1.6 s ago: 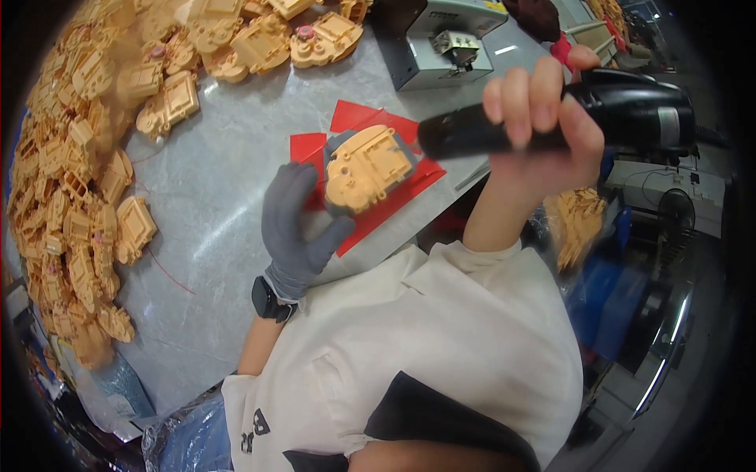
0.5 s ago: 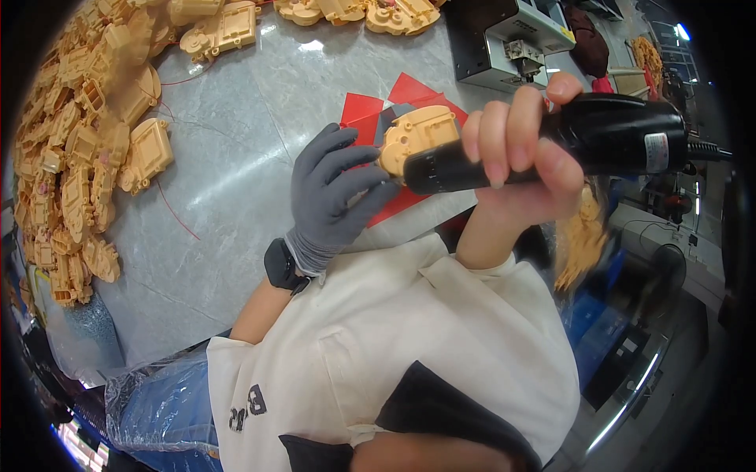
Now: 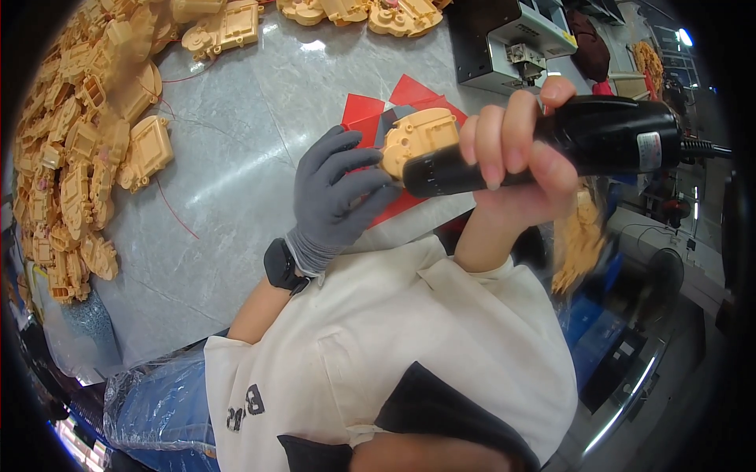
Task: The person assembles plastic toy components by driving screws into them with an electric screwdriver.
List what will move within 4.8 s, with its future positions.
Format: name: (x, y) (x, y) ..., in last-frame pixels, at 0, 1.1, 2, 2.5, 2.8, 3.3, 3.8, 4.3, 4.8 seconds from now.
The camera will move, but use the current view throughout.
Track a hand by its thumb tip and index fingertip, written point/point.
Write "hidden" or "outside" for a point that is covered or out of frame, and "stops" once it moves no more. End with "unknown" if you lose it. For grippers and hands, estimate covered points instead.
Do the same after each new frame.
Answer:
black electric screwdriver: (547, 146) (560, 106) (551, 149) (551, 147) (549, 148) (547, 155) (547, 150) (554, 112) (544, 102)
left hand: (387, 190)/(383, 175) (401, 196)/(387, 137) (383, 181)/(380, 164) (382, 183)/(381, 165) (382, 183)/(381, 165) (387, 186)/(385, 170) (403, 197)/(382, 136) (404, 197)/(379, 127) (405, 197)/(380, 128)
right hand: (545, 161)/(556, 84) (540, 92)/(551, 33) (566, 181)/(577, 90) (569, 178)/(580, 87) (564, 182)/(575, 92) (534, 183)/(563, 79) (541, 173)/(563, 71) (512, 101)/(547, 39) (487, 94)/(508, 41)

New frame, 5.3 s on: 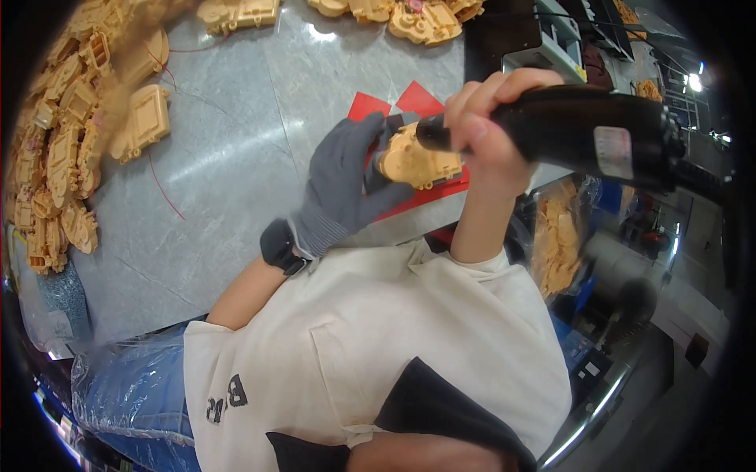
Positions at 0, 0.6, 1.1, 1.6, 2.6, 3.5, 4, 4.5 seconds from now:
black electric screwdriver: (549, 130) (610, 205) (585, 189) (573, 189) (576, 206) (577, 214) (577, 216) (584, 215)
tan plastic toy housing: (421, 157) (76, 425) hidden hidden hidden hidden hidden hidden
tan plastic toy housing: hidden (57, 175) (118, 109) (281, 152) (377, 144) (407, 178) (420, 168) (449, 151)
left hand: (405, 192)/(384, 124) (101, 376)/(81, 359) (116, 135)/(96, 118) (293, 162)/(271, 111) (377, 161)/(353, 88) (414, 164)/(466, 132) (416, 155)/(466, 135) (433, 181)/(484, 143)
right hand: (467, 119)/(503, 80) (633, 205)/(648, 182) (600, 185)/(611, 158) (590, 186)/(604, 162) (591, 204)/(605, 181) (592, 211)/(606, 187) (592, 211)/(605, 187) (599, 213)/(614, 191)

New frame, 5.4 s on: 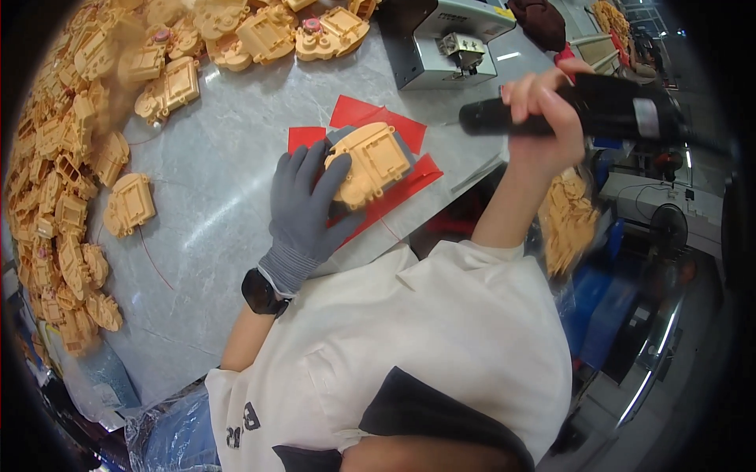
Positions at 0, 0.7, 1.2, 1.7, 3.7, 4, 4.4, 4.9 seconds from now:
black electric screwdriver: (569, 112) (522, 163) (506, 159) (555, 40) (622, 201) (617, 198) (605, 194) (566, 187)
left hand: (357, 209)/(345, 158) (354, 211)/(349, 160) (354, 211)/(350, 157) (354, 209)/(344, 160) (477, 176)/(475, 170) (463, 184)/(462, 177) (474, 221)/(479, 193) (407, 213)/(415, 191)
right hand: (544, 96)/(557, 54) (475, 172)/(495, 116) (446, 175)/(472, 127) (546, 14)/(562, 7) (629, 191)/(642, 179) (625, 185)/(639, 173) (621, 193)/(636, 171) (614, 201)/(638, 153)

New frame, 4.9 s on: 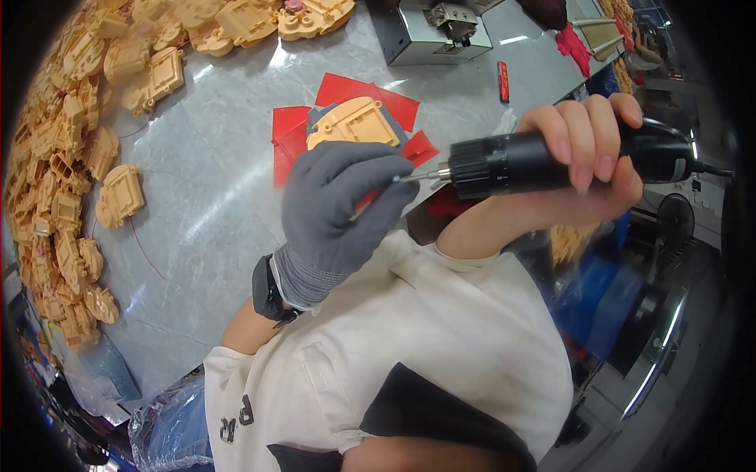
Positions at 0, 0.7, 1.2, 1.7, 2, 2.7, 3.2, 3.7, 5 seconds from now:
black electric screwdriver: (569, 158) (561, 158) (555, 157) (480, 178) (450, 172) (494, 156) (544, 24) (503, 139) (451, 135)
left hand: (393, 190)/(400, 166) (384, 191)/(390, 167) (383, 199)/(389, 161) (346, 192)/(316, 127) (345, 194)/(329, 136) (344, 191)/(323, 137) (342, 188)/(325, 135) (344, 195)/(325, 149) (329, 194)/(316, 183)
right hand: (624, 174)/(649, 118) (610, 176)/(642, 109) (589, 172)/(624, 87) (419, 202)/(462, 131) (383, 196)/(405, 133) (438, 183)/(467, 117) (499, 11)/outside (541, 146)/(568, 58) (471, 137)/(481, 46)

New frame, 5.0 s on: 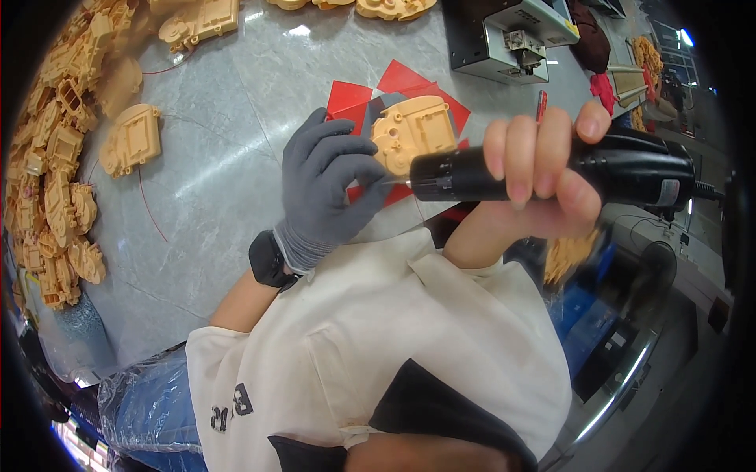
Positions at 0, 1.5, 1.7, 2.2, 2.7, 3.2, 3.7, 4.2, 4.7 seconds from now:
black electric screwdriver: (553, 170) (578, 145) (569, 124) (552, 105) (543, 123) (547, 129) (548, 131) (562, 103) hidden
left hand: (381, 182)/(377, 169) (391, 180)/(371, 114) (393, 182)/(374, 117) (394, 181)/(375, 120) (376, 169)/(378, 126) (367, 170)/(376, 148) (375, 172)/(379, 139) (384, 175)/(377, 124) (384, 176)/(377, 126)
right hand: (565, 176)/(599, 113) (566, 138)/(607, 76) (528, 107)/(567, 52) (531, 91)/(552, 46) (557, 118)/(575, 63) (563, 125)/(582, 69) (555, 131)/(579, 68) (543, 88)/(560, 38) unknown

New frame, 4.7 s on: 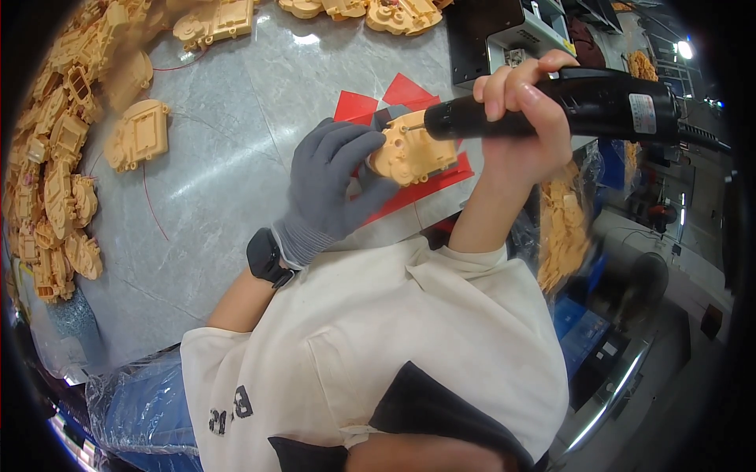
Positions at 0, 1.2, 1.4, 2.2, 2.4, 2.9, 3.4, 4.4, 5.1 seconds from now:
black electric screwdriver: hidden (552, 109) (549, 107) (538, 95) (545, 100) (594, 196) (584, 184) (584, 180) (609, 166)
tan plastic toy housing: (413, 150) (413, 150) (413, 150) (413, 150) (414, 150) (135, 278) hidden hidden hidden
tan plastic toy housing: (137, 135) (137, 135) (137, 135) (137, 135) (137, 135) (137, 135) (147, 126) (423, 142) (415, 147)
left hand: (384, 184)/(380, 136) (386, 181)/(380, 139) (384, 179)/(378, 136) (376, 170)/(370, 126) (395, 169)/(386, 118) (109, 248)/(130, 184) (154, 145)/(127, 105) (431, 203)/(436, 127) (385, 195)/(383, 137)

